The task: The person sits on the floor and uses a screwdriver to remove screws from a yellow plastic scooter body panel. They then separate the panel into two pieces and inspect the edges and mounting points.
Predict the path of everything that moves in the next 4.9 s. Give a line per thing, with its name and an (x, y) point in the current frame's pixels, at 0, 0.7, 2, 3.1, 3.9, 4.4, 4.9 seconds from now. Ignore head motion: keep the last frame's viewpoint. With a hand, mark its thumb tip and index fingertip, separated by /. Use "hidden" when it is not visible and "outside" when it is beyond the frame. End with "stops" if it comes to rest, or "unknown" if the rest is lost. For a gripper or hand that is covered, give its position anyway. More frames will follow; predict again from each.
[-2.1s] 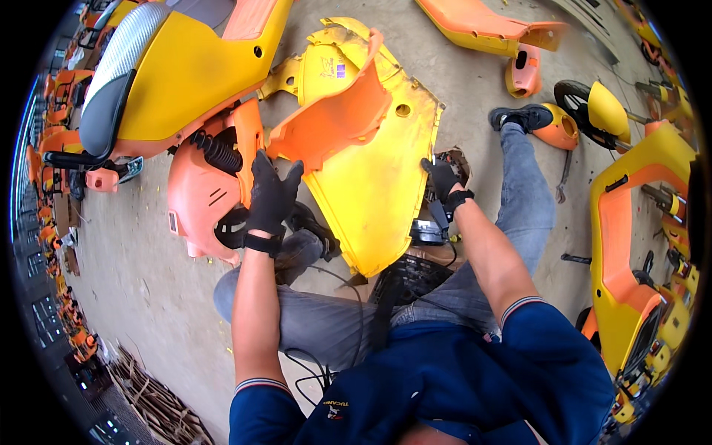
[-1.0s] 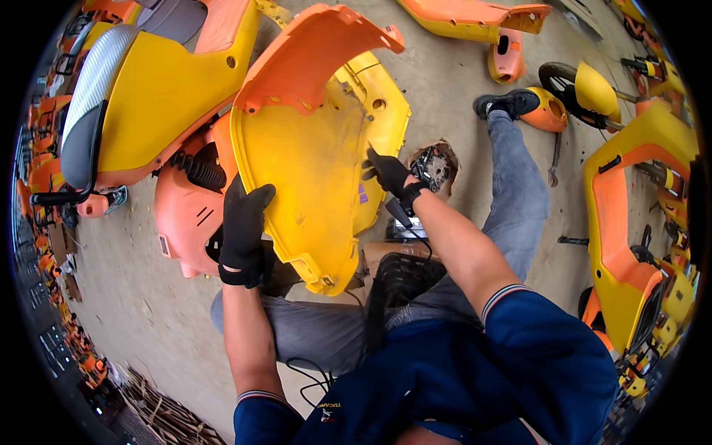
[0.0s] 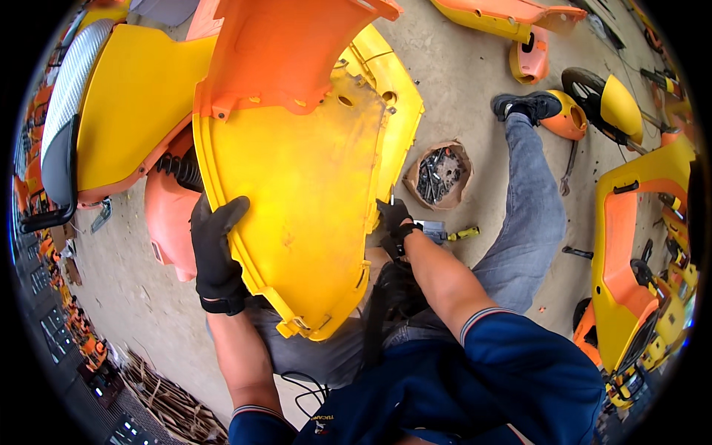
yellow side panel with orange cross piece: (289, 161) (279, 166) (307, 153) (315, 189) (294, 261) stops
yellow side panel with purple logo: (398, 117) (411, 126) (435, 132) (413, 145) (326, 148) (401, 102) (428, 171)
small screwdriver: (392, 200) (455, 149) hidden (483, 146) (431, 224) (403, 261) hidden
left hand: (237, 205)/(237, 190) (238, 197)/(241, 177) (271, 185)/(268, 182) (326, 157)/(329, 156) (285, 67)/(314, 54) (345, 74)/(358, 76) (414, 137)/(420, 125)
right hand: (374, 202)/(380, 204) (443, 159)/(442, 155) (490, 141)/(478, 139) (457, 164)/(458, 157) (410, 271)/(414, 263) (417, 269)/(405, 254) (498, 193)/(494, 163)

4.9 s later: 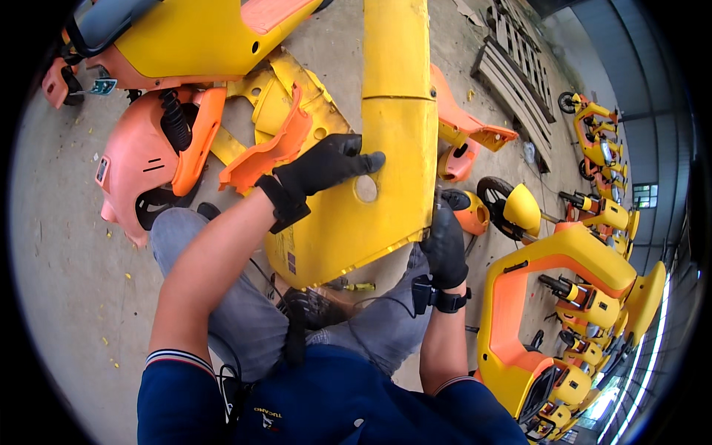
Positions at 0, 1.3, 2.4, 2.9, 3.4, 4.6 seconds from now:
yellow side panel with purple logo: (384, 184) (361, 193) (357, 203) (362, 202) (372, 202) (378, 211)
left hand: (383, 160)/(383, 161) (350, 97)/(360, 108) (338, 105)/(361, 110) (336, 106)/(360, 113) (343, 117)/(364, 119) (363, 154)/(379, 142)
right hand: (419, 217)/(419, 201) (382, 232)/(385, 213) (369, 246)/(372, 219) (379, 243)/(381, 223) (418, 229)/(410, 208) (430, 224)/(418, 206)

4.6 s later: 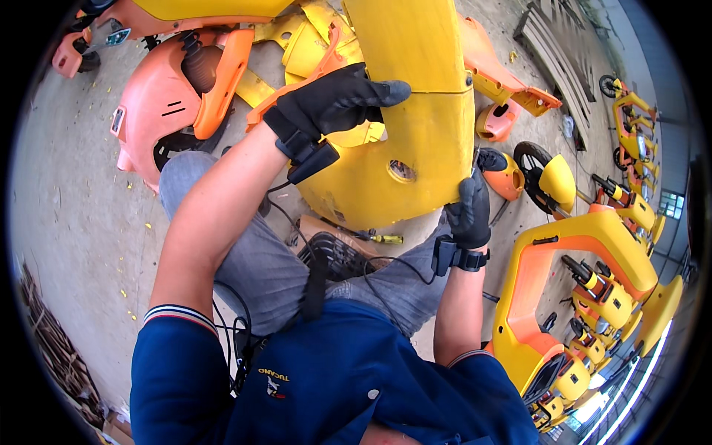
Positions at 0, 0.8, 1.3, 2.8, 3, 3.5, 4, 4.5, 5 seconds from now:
yellow side panel with orange cross piece: (356, 133) (356, 133) (356, 133) (356, 133) (356, 133) (356, 133) (356, 133) (356, 133) (351, 103)
yellow side panel with purple logo: (417, 156) (401, 133) (407, 134) (358, 119) (368, 111) (381, 98) (394, 98) (443, 93) (446, 98)
small screwdriver: hidden hidden hidden (432, 160) (426, 149) (376, 165) (386, 162) (473, 157) (476, 160)
left hand: (406, 87)/(423, 80) (389, 56)/(401, 62) (361, 109)/(347, 89) (346, 97)/(357, 91) (368, 95)/(375, 88) (392, 112)/(389, 100) (397, 121)/(399, 108) (369, 110)/(357, 92) (330, 92)/(313, 77)
right hand: (471, 177)/(458, 157) (397, 193)/(395, 179) (400, 177)/(400, 174) (425, 158)/(417, 159) (410, 154)/(411, 146) (354, 187)/(394, 142) (362, 186)/(404, 147) (456, 151)/(462, 147) (460, 156)/(465, 149)

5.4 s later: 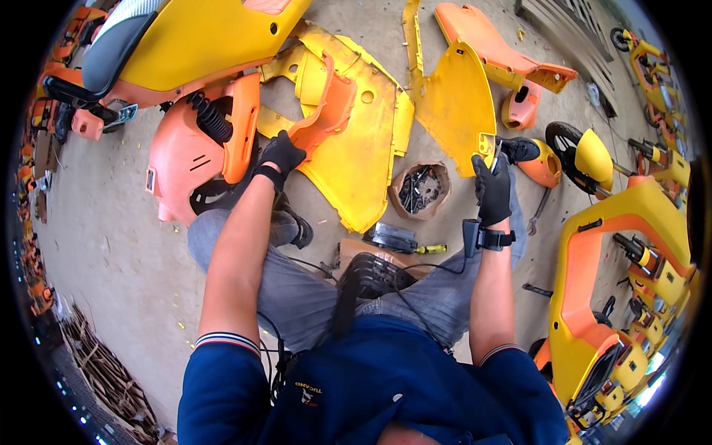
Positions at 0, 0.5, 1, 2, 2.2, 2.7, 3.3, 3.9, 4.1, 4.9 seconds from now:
yellow side panel with orange cross piece: (345, 139) (344, 136) (351, 133) (403, 139) (400, 128) (396, 133) (373, 137) (385, 154) (375, 169) (354, 173)
small screwdriver: (495, 157) (495, 160) (493, 163) (487, 162) (489, 164) (485, 166) (484, 169) hidden hidden hidden
left hand: (302, 152)/(287, 141) (284, 157)/(279, 147) (299, 141)/(295, 120) (411, 128)/(417, 92) (388, 120)/(376, 87) (370, 122)/(378, 94) (369, 106)/(387, 86) (388, 107)/(392, 95) (395, 103)/(396, 93) (390, 113)/(389, 108)
right hand: (476, 159)/(482, 150) (476, 162)/(484, 151) (475, 162)/(483, 151) (468, 162)/(477, 151) (473, 162)/(477, 159) (467, 165)/(474, 157) (463, 170)/(470, 163) (445, 169)/(456, 159) (446, 173)/(457, 163) (443, 180)/(454, 166)

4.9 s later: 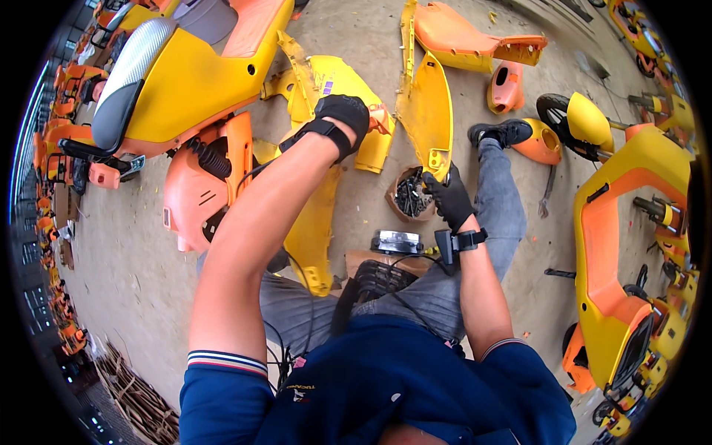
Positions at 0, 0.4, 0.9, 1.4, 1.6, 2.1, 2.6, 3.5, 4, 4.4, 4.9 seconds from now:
yellow side panel with orange cross piece: (325, 184) (341, 187) (338, 185) (337, 185) (337, 187) (333, 190) (327, 182) (327, 182) (327, 182) (341, 167) (340, 173)
yellow side panel with purple logo: (427, 108) (428, 109) (424, 115) (431, 114) (428, 121) (408, 138) (401, 143) (401, 140) (405, 151) (408, 150) (413, 156)
left hand: (355, 125)/(355, 120) (369, 146)/(364, 129) (327, 170)/(324, 138) (326, 175)/(324, 143) (328, 175)/(326, 145) (337, 170)/(335, 137) (396, 213)/(395, 191) (396, 210)/(398, 206) (393, 230)/(394, 222) (356, 167)/(346, 125) (328, 176)/(339, 139)
right hand: (425, 177)/(436, 162) (418, 185)/(431, 162) (415, 191)/(427, 166) (445, 189)/(451, 168) (441, 202)/(448, 182) (402, 227)/(422, 197) (389, 228)/(409, 196) (405, 141)/(423, 131) (409, 163)/(421, 136) (414, 164)/(425, 140) (427, 165)/(428, 139)

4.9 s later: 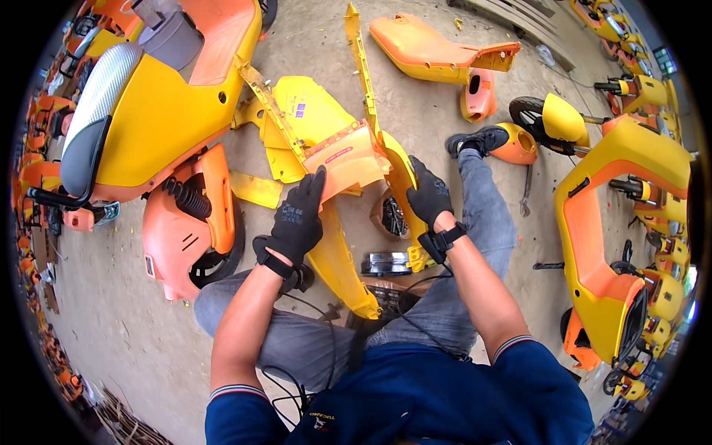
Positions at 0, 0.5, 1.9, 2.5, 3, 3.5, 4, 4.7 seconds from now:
yellow side panel with orange cross piece: (328, 206) (329, 206) (321, 191) (317, 200) (310, 199) (305, 201) (304, 202) (307, 193)
left hand: (315, 210)/(324, 170) (315, 206)/(314, 176) (301, 177)/(315, 153) (302, 182)/(317, 157) (305, 182)/(318, 156) (305, 183)/(317, 156) (304, 182)/(318, 157) (291, 165)/(301, 141)
right hand: (413, 186)/(412, 159) (422, 190)/(419, 163) (429, 183)/(430, 160) (413, 193)/(416, 170) (409, 205)/(412, 180) (406, 215)/(414, 186) (411, 208)/(415, 182) (409, 179)/(410, 155)

